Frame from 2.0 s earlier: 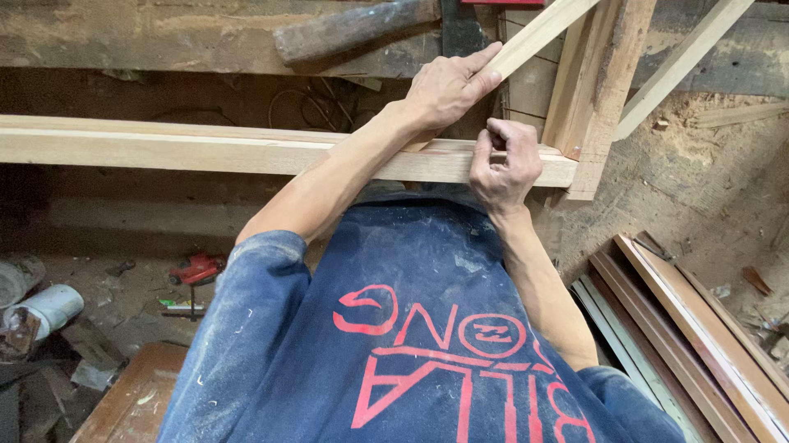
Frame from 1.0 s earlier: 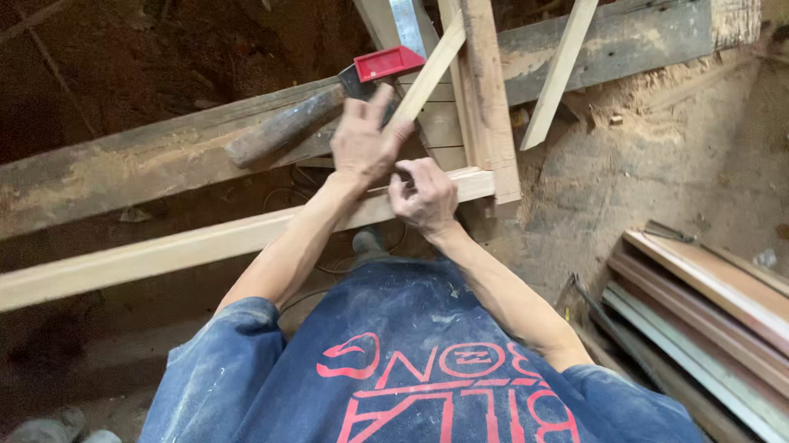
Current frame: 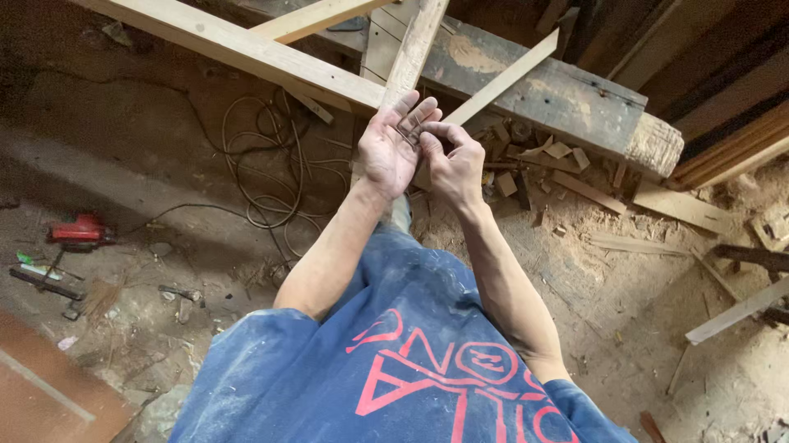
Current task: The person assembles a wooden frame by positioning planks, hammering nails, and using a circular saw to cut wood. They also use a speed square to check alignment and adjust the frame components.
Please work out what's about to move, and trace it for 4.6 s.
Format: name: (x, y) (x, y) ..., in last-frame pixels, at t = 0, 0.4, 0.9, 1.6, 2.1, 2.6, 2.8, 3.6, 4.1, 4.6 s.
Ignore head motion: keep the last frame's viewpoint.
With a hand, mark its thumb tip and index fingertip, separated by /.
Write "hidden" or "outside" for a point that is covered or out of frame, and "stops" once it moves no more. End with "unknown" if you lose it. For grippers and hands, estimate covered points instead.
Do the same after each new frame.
hatchet with wooden handle: hidden hidden hidden outside (318, 6) outside outside outside outside outside
bunch of small nails: (411, 130) (421, 98) hidden hidden hidden hidden hidden hidden hidden hidden
steel nail: hidden (430, 98) (412, 64) hidden hidden hidden hidden hidden hidden outside
left hand: (384, 107)/(416, 93) (402, 84)/(423, 72) (415, 60)/(411, 65) outside outside outside outside outside outside outside
right hand: (425, 135)/(425, 127) (441, 85)/(436, 84) (423, 47)/(421, 41) outside outside outside outside outside outside outside

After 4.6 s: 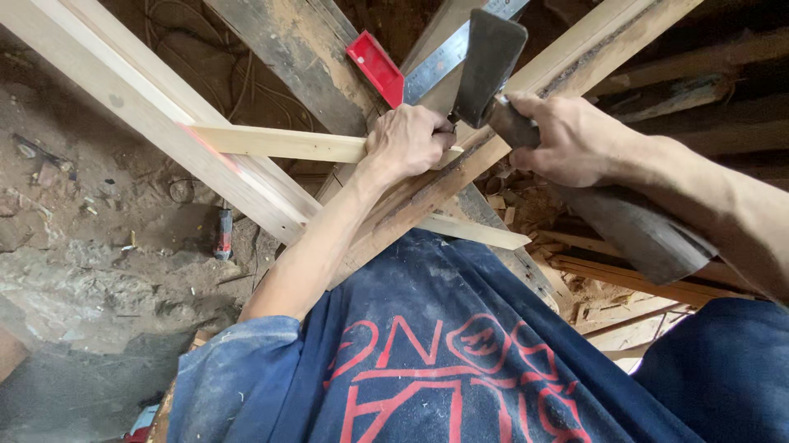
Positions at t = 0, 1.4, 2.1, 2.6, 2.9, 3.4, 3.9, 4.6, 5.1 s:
hatchet with wooden handle: (555, 154) (562, 116) (565, 130) (576, 92) (546, 161) (551, 115) (514, 175) (399, 181) (331, 200)
left hand: (450, 138)/(448, 137) (408, 124)/(391, 141) (406, 128)/(390, 143) (405, 127)/(390, 143) (405, 123)/(390, 136) (406, 119)/(393, 132) (408, 125)/(396, 134) (351, 135)/(355, 93) (299, 163)/(301, 123)
right hand: (511, 155)/(507, 103) (524, 118)/(514, 70) (527, 136)/(515, 92) (534, 97)/(526, 61) (508, 155)/(493, 113) (502, 117)/(493, 53) (493, 170)/(475, 144) (370, 190)/(372, 166) (299, 211)/(299, 183)

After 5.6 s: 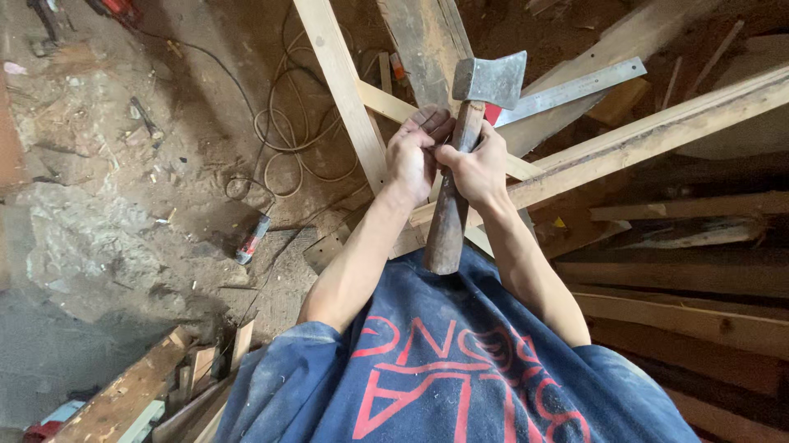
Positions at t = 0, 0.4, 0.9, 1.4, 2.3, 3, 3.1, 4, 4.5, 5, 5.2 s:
hatchet with wooden handle: (464, 150) (474, 142) (474, 97) (450, 48) (438, 35) (432, 21) (423, 37) outside (402, 13) (374, 63) outside
steel nail: hidden (449, 128) hidden hidden (367, 74) stops
left hand: (429, 137)/(435, 107) (427, 129)/(446, 119) (361, 51)/(360, 54) (366, 68)/(362, 65) (367, 78)/(362, 79) (446, 129)/(430, 134) (444, 132)/(431, 131) (449, 132)/(443, 128) (450, 133)/(448, 127) (452, 129)/(452, 117) (460, 129)/(449, 130)
right hand: (440, 149)/(451, 131) (443, 150)/(455, 126) (455, 116)/(446, 94) (421, 93)/(421, 58) (426, 83)/(419, 56) (415, 71)/(406, 34) (413, 78)/(401, 41) (426, 38)/(427, 24) (410, 57)/(411, 42) (390, 95)/(378, 70) (435, 10)/outside

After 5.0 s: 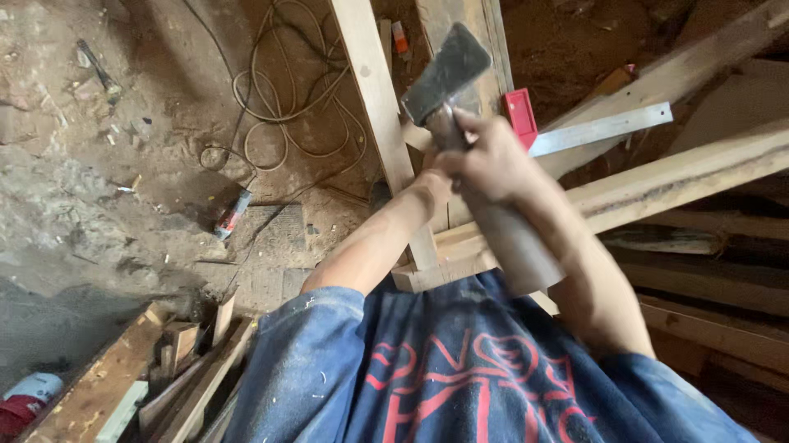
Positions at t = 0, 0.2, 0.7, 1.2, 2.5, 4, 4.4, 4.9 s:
hatchet with wooden handle: (471, 160) (554, 98) (540, 92) (481, 148) (469, 62) (465, 55) stops
try square with red handle: (533, 135) (533, 135) (533, 135) (533, 135) (533, 135) (676, 210) (694, 265) (734, 223)
left hand: (482, 156)/(482, 141) (490, 156)/(476, 151) (492, 159)/(477, 155) (497, 163)/(487, 152) (487, 160)/(468, 155) (509, 157)/(494, 152) (640, 218)/(650, 196) (693, 208)/(674, 197)
right hand: (453, 155)/(438, 119) (522, 79)/(522, 56) (514, 75)/(509, 75) (454, 143)/(440, 99) (464, 67)/(471, 38) (613, 160)/(651, 152) (653, 232)/(666, 220) (654, 216)/(605, 210)

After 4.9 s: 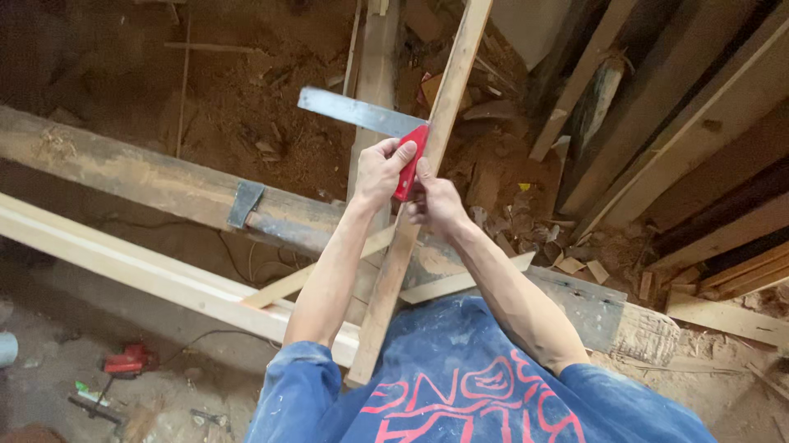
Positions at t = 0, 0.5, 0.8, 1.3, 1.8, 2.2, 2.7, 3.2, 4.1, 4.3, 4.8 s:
try square with red handle: (404, 138) (430, 24) (456, 4) outside outside (410, 58) (379, 191) (363, 193) stops
short wooden strip with mitred ends: (462, 282) (462, 282) (462, 282) (462, 282) (462, 282) (462, 282) (462, 282) (452, 279) (314, 271) (396, 234) (396, 104)
left hand: (413, 143)/(413, 145) (442, 15)/(435, 28) outside/(457, 13) outside/(462, 3) outside/(465, 4) (421, 61)/(413, 70) (378, 200)/(371, 195) (340, 194)/(330, 191) (400, 353)/(405, 335) (430, 311)/(430, 292) (409, 98)/(394, 95)
right hand: (424, 163)/(407, 193) (462, 95)/(465, 101) (465, 95)/(471, 101) (461, 102)/(464, 105) (461, 99)/(464, 103) (463, 99)/(476, 99) (447, 223)/(446, 219) (461, 298)/(455, 280) (378, 333)/(366, 302) (431, 295)/(421, 262) (469, 164)/(465, 154)

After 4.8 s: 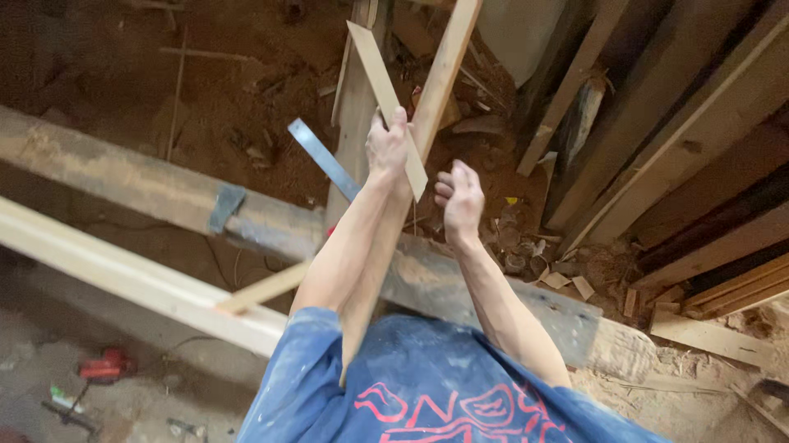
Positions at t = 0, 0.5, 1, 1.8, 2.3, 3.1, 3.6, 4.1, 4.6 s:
short wooden strip with mitred ends: (387, 111) (406, 28) (414, 25) (372, 47) hidden hidden hidden hidden hidden
bunch of small nails: hidden hidden (446, 144) (393, 316) outside outside hidden hidden hidden
left hand: (400, 105)/(386, 102) (407, 24)/(395, 22) (416, 22)/(396, 17) (346, 105)/(329, 90) (336, 442)/(319, 422) outside outside outside outside
right hand: (457, 171)/(454, 162) (420, 149)/(427, 143) (438, 151)/(443, 147) (421, 200)/(423, 189) outside outside outside outside outside

